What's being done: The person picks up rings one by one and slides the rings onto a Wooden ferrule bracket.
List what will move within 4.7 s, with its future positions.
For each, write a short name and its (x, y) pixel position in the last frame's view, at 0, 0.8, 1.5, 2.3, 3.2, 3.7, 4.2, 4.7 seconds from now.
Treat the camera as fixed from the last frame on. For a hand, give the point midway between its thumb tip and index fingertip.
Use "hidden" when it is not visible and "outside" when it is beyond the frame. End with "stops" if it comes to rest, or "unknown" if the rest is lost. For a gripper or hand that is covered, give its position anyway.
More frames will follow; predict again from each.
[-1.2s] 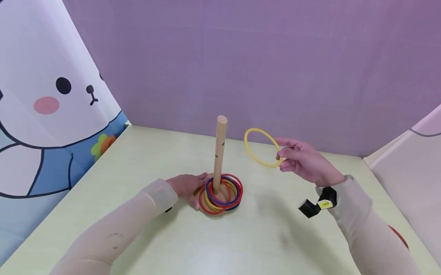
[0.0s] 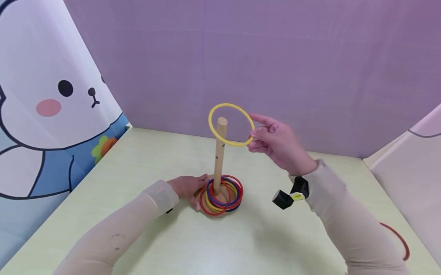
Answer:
yellow plastic ring: (232, 125) (224, 141) (228, 155) (223, 177) (222, 191) stops
right hand: (249, 124) (241, 138) (243, 152) (238, 175) (234, 187) (243, 188) (302, 195) (351, 205)

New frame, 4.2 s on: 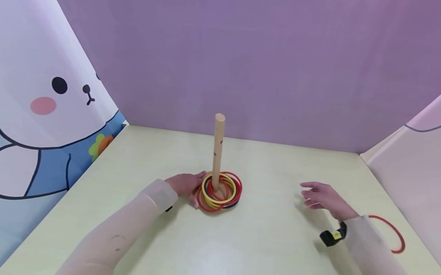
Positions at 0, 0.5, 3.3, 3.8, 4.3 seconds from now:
red plastic ring: (384, 234) (384, 234) hidden (339, 212) (312, 200)
right hand: (300, 190) (347, 199) unknown

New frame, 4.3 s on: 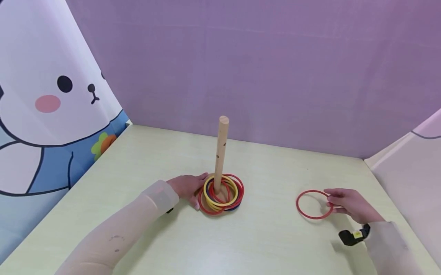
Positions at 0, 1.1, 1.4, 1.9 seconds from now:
red plastic ring: (315, 205) (272, 155) (270, 135) hidden
right hand: (325, 197) (283, 147) (283, 128) unknown

